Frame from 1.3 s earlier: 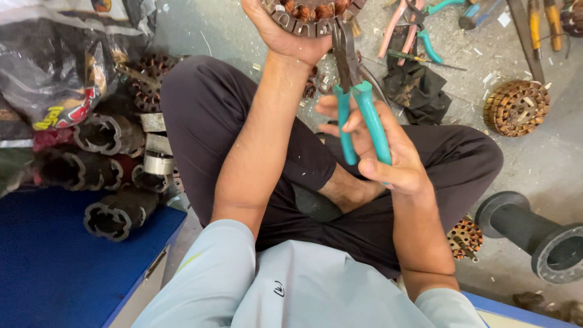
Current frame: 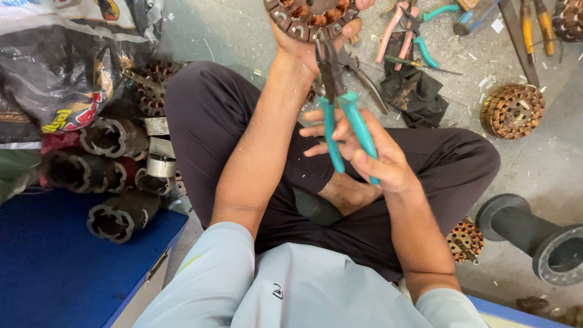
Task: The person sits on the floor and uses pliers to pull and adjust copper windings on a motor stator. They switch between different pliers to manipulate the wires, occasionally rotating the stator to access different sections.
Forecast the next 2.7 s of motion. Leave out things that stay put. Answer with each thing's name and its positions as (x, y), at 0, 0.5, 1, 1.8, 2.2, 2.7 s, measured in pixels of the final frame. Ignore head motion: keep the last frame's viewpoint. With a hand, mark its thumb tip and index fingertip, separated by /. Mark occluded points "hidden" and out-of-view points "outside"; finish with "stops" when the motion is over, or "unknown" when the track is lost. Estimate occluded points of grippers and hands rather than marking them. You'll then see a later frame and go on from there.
round motor stator with copper windings: (312, 11) (310, 16) (312, 20) (315, 26) (304, 9) (286, 25)
large teal-handled cutting pliers: (336, 96) (339, 94) (332, 99) (329, 111) (329, 103) (324, 111)
right hand: (361, 156)/(338, 131) (394, 145)/(344, 129) (360, 153)/(327, 127) (300, 144)/(310, 151) (333, 133)/(328, 133) (350, 148)/(325, 144)

